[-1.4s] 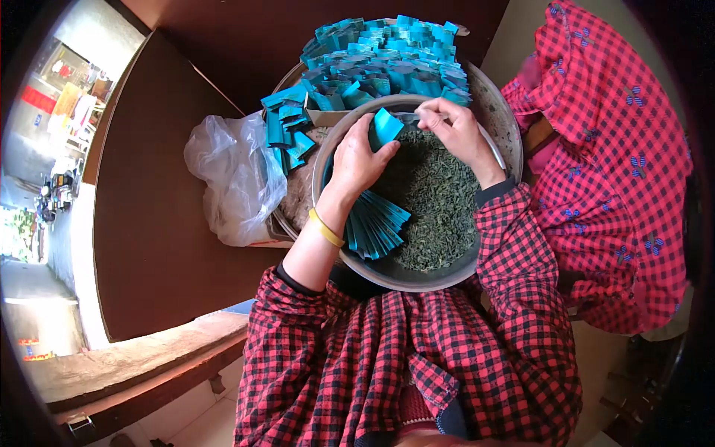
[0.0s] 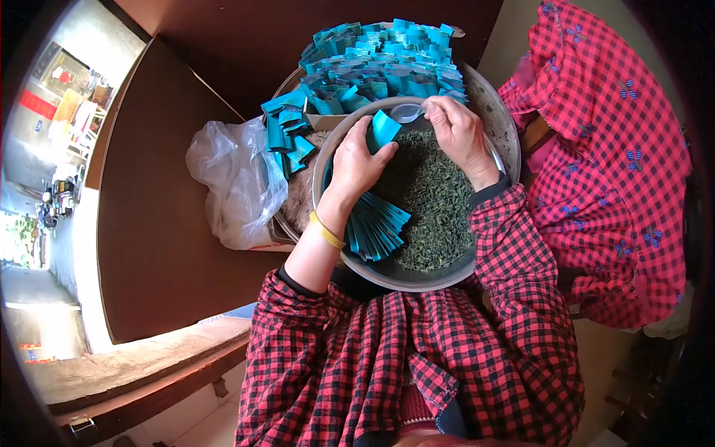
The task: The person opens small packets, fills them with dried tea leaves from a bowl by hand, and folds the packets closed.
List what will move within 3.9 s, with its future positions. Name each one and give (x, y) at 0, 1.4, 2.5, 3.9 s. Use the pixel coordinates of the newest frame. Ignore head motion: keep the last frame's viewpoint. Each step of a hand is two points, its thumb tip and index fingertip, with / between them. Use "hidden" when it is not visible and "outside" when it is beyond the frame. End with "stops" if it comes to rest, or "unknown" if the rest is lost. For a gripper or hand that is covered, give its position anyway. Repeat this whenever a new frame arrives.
clear plastic spoon: (411, 112) (425, 137) stops
small bunch of teal packets: (382, 131) (403, 95) hidden hidden
left hand: (395, 147)/(369, 116) (394, 134)/(360, 113) (381, 143)/(377, 135) (405, 157)/(380, 122)
right hand: (428, 109)/(427, 107) (433, 88)/(434, 82) (362, 102)/(363, 94) (418, 116)/(402, 120)

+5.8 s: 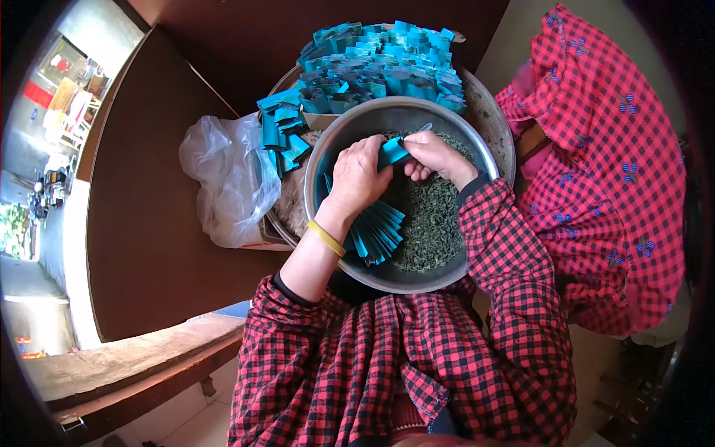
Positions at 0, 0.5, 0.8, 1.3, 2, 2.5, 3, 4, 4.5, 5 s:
clear plastic spoon: (425, 129) (410, 142) (404, 144) (397, 135) (416, 118) hidden hidden hidden (407, 116) (404, 141)
small bunch of teal packets: (391, 153) (381, 145) stops
left hand: (388, 169)/(381, 139) (384, 162)/(370, 132) (384, 163)/(369, 132) (385, 158)/(365, 127) (386, 163)/(364, 129) stops
right hand: (399, 141)/(400, 157) (425, 147)/(426, 141) (412, 150)/(411, 141) (404, 130)/(401, 126) (438, 103)/(429, 109) (398, 138)/(397, 133) (406, 146)/(405, 145) (400, 150)/(403, 152) (428, 111)/(424, 108) (417, 124)/(418, 119)

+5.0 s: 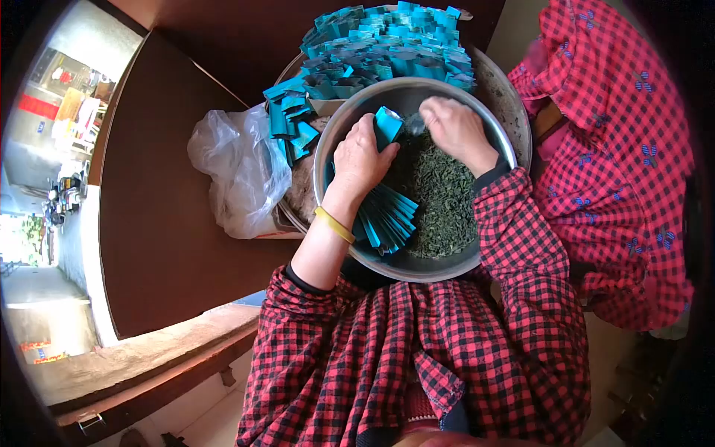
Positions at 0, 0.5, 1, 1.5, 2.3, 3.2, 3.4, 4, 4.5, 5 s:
clear plastic spoon: (416, 123) (413, 105) (413, 100) (417, 118) (423, 143) stops
small bunch of teal packets: (387, 127) (385, 126) (384, 125) (393, 121) (317, 74) hidden hidden hidden hidden hidden
small bunch of teal packets: hidden hidden hidden hidden hidden hidden (400, 194) (421, 158) (412, 157) (413, 156)
right hand: (426, 105)/(427, 100) (434, 93)/(430, 91) (431, 98)/(432, 92) (398, 130)/(401, 111) (335, 82)/(329, 78) (392, 186)/(394, 183) (394, 181)/(396, 179) (420, 131)/(423, 141) (416, 176)/(406, 140) (417, 163)/(405, 132)

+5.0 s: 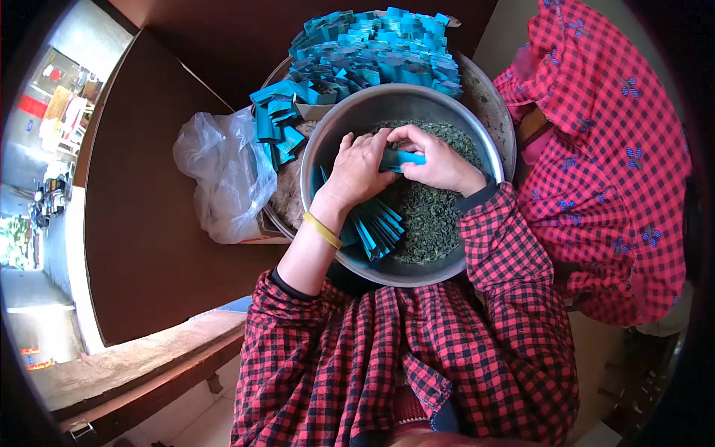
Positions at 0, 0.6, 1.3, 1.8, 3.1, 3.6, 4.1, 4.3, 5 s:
clear plastic spoon: (409, 149) (409, 149) hidden hidden (404, 127) (398, 128) (400, 127) stops
small bunch of teal packets: (399, 161) (392, 124) (400, 137) (397, 147) (366, 120) (364, 120) (363, 120) (364, 120) (379, 132)
left hand: (390, 174)/(387, 132) (381, 145)/(368, 117) (398, 156)/(380, 118) (415, 173)/(391, 131) (394, 138)/(358, 105) unknown
right hand: (403, 168)/(392, 137) (425, 116)/(416, 106) (421, 135)/(409, 139) (410, 150)/(403, 149) (399, 133)/(393, 125) (418, 126)/(410, 121) (372, 147)/(366, 147) (379, 128)/(376, 132) (408, 113)/(401, 118)

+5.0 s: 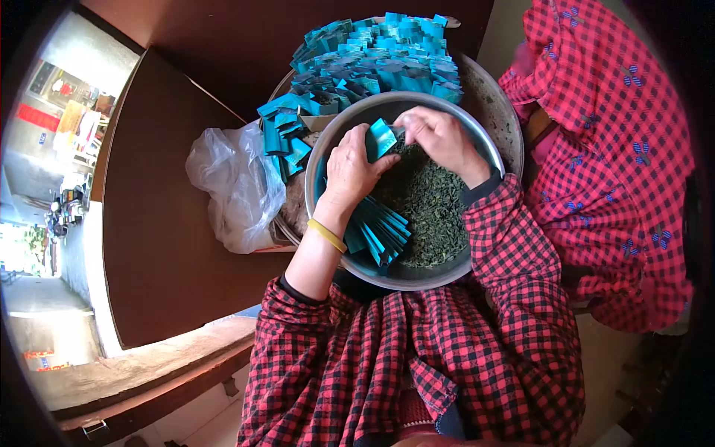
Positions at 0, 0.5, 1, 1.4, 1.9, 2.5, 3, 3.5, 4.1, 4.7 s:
clear plastic spoon: (399, 131) (395, 109) (400, 109) (403, 109) (379, 134) (393, 117) (402, 106) (372, 132) (374, 127) (377, 122)
small bunch of teal packets: (380, 140) (360, 133) (357, 134) (370, 138) (372, 140) (362, 134) (366, 136) (368, 139) (363, 135) (367, 140)
left hand: (394, 160)/(365, 126) (387, 143)/(357, 117) (388, 142)/(354, 115) (393, 153)/(358, 125) (394, 155)/(361, 126) (389, 145)/(352, 119) (389, 150)/(355, 125) (388, 151)/(356, 127) (386, 145)/(352, 120) (386, 152)/(354, 128)
right hand: (404, 120)/(399, 125) (414, 121)/(409, 109) (386, 152)/(382, 157) (437, 94)/(422, 102) (391, 149)/(387, 140) (389, 159)/(385, 156) (429, 99)/(418, 102) (390, 148)/(388, 139) (390, 164)/(395, 164) (403, 129)/(401, 120)

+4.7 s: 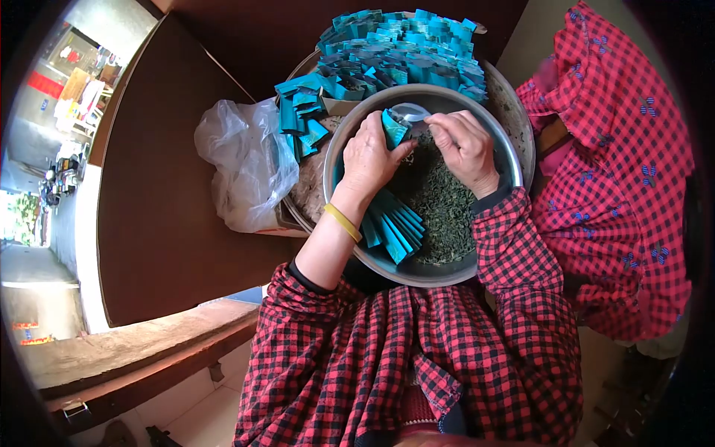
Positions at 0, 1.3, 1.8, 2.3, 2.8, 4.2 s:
clear plastic spoon: (411, 113) (422, 159) stops
small bunch of teal packets: (393, 130) (437, 65) hidden hidden hidden hidden
small bunch of teal packets: hidden hidden hidden hidden (426, 162) (402, 120)
left hand: (411, 145)/(382, 116) (403, 125)/(389, 110) (391, 112)/(380, 99) (378, 102)/(367, 91) (431, 138)/(412, 105) (413, 138)/(398, 107)
right hand: (436, 124)/(434, 115) (462, 64)/(461, 44) (427, 90)/(419, 71) (378, 194)/(380, 186) (413, 128)/(412, 134) (435, 118)/(417, 108)

